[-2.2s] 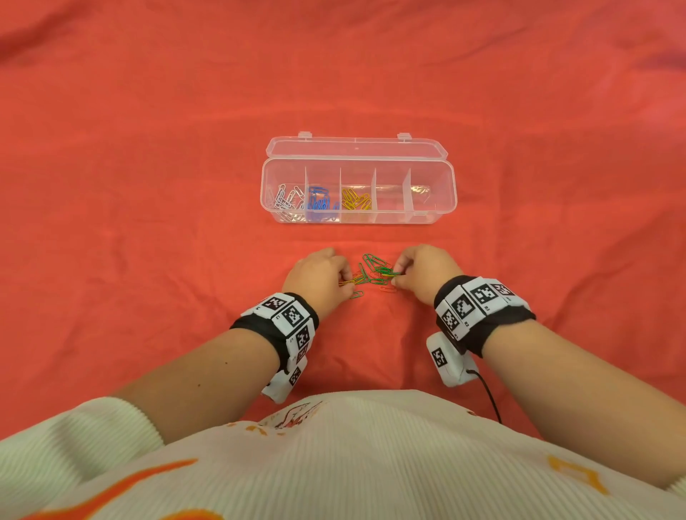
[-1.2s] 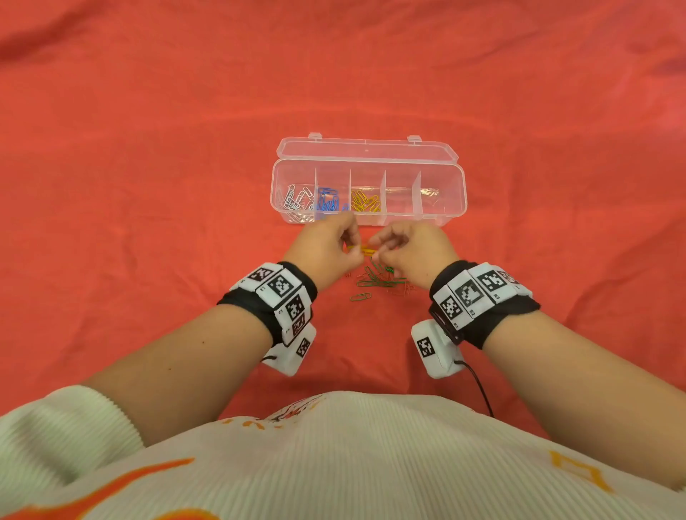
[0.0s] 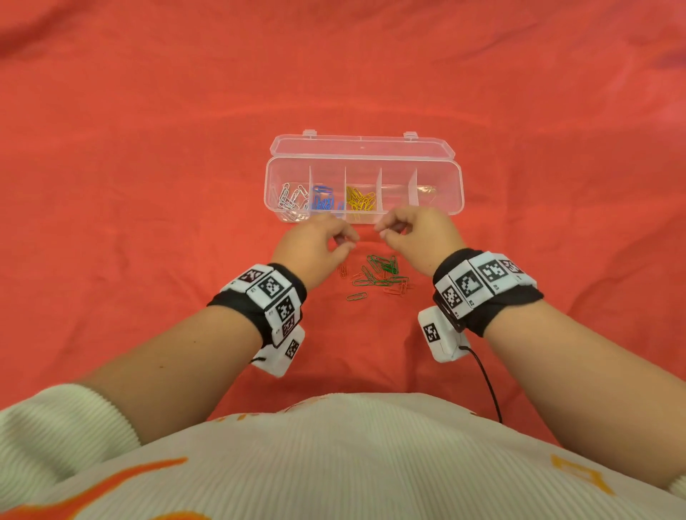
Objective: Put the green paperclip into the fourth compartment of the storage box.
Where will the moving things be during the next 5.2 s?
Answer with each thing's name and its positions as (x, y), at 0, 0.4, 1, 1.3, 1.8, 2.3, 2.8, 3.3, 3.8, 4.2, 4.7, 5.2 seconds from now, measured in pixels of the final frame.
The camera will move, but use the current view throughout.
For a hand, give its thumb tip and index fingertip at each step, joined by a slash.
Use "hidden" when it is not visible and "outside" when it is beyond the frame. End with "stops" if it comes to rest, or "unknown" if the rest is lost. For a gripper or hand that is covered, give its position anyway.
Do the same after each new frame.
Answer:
bunch of green paperclips: hidden hidden (372, 267) (365, 259) (357, 250) (356, 250) (362, 279) (358, 280) (357, 276) (378, 231) (400, 189) (391, 207)
bunch of green paperclips: (388, 266) (388, 266) (389, 265) (386, 262) (386, 269) (396, 266) (383, 280) (384, 274) (394, 267) (395, 246) (411, 199) (396, 205)
left hand: (351, 243)/(358, 239) (372, 274)/(381, 252) (362, 273)/(363, 271) (361, 265)/(358, 263) (354, 255)/(360, 245) (352, 252)/(359, 244) (361, 283)/(366, 269) (360, 283)/(359, 277) (359, 276)/(358, 272) (379, 235)/(381, 226) (400, 186)/(397, 186) (394, 181)/(395, 181)
right hand: (384, 233)/(375, 232) (387, 270)/(405, 262) (396, 260)/(401, 265) (383, 271)/(395, 263) (392, 264)/(392, 265) (408, 266)/(393, 256) (386, 284)/(380, 273) (388, 278)/(388, 275) (397, 267)/(393, 261) (401, 251)/(390, 240) (419, 200)/(414, 191) (418, 189)/(405, 187)

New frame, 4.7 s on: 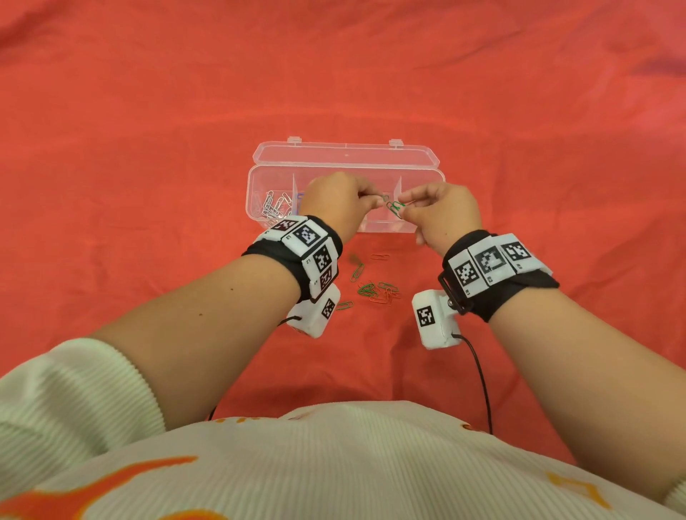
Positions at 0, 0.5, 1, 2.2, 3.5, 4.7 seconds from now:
bunch of green paperclips: (384, 197) (376, 216) (376, 216) (376, 216) hidden hidden
bunch of green paperclips: (396, 207) (381, 213) (381, 213) (381, 213) hidden hidden
green paperclip: (357, 272) (357, 272) (357, 272) (358, 280) (381, 215) hidden
green paperclip: hidden hidden (367, 291) (365, 291) (392, 250) (384, 201)
left hand: (384, 195)/(381, 195) (378, 190)/(380, 189) (353, 260)/(358, 259) (353, 277)/(356, 273) (383, 202)/(380, 198) (350, 310)/(347, 306)
right hand: (403, 209)/(399, 199) (402, 197)/(390, 195) (393, 262)/(379, 262) (364, 295)/(365, 288) (384, 254)/(389, 252) (382, 226)/(378, 228)

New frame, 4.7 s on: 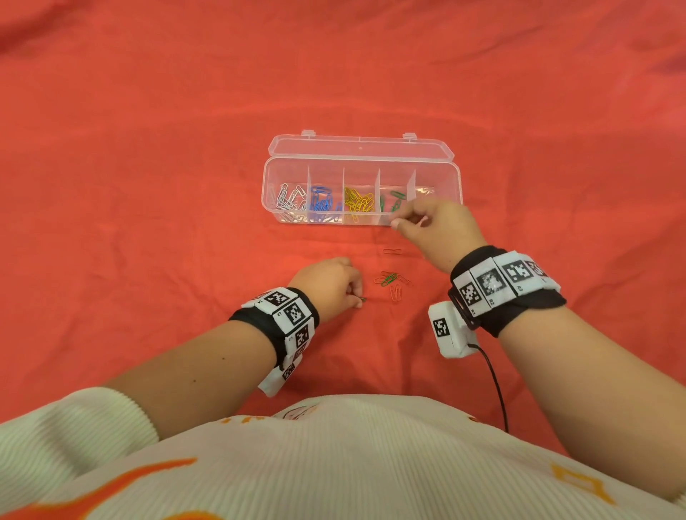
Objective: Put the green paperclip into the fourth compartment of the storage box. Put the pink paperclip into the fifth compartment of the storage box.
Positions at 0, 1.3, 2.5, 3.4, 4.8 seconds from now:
green paperclip: (360, 299) (389, 215) hidden hidden hidden
small bunch of green paperclips: (388, 279) (402, 209) (394, 206) stops
pink paperclip: hidden hidden (351, 265) (342, 267) (426, 194)
bunch of pink paperclips: (392, 252) (392, 252) (392, 250) (384, 265) (433, 198)
left hand: (361, 303)/(358, 299) (388, 221)/(382, 217) (351, 265)/(352, 258) (336, 273)/(337, 271) (419, 190)/(423, 190)
right hand: (395, 220)/(391, 222) (411, 209)/(406, 207) (408, 251)/(399, 248) (392, 266)/(391, 265) (444, 198)/(434, 194)

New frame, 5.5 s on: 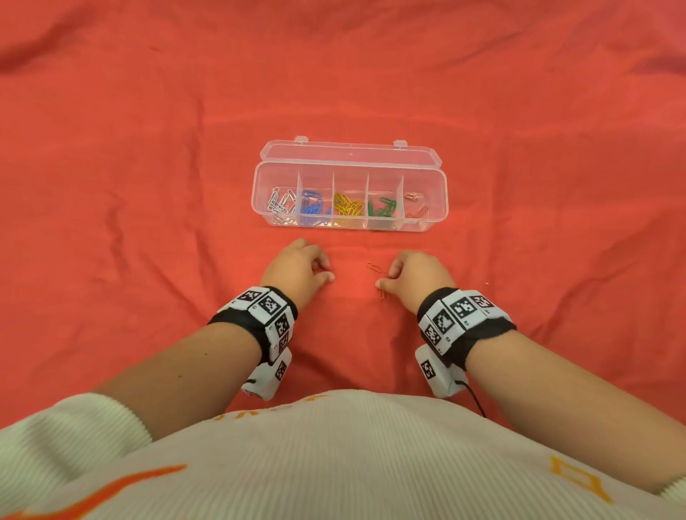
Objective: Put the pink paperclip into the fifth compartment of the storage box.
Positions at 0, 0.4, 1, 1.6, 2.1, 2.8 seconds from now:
pink paperclip: (374, 268) (373, 267) (373, 275) (370, 274) (414, 216) hidden
bunch of pink paperclips: (383, 292) (383, 292) (387, 297) (390, 292) (422, 210) hidden
left hand: (333, 276)/(328, 269) (365, 275)/(368, 263) (368, 273)/(370, 268) (369, 275)/(364, 272) (416, 220)/(407, 218) (414, 233)/(418, 232)
right hand: (379, 279)/(389, 277) (389, 277)/(389, 280) (388, 306)/(378, 290) (389, 294)/(390, 290) (428, 204)/(435, 209) (446, 203)/(438, 186)

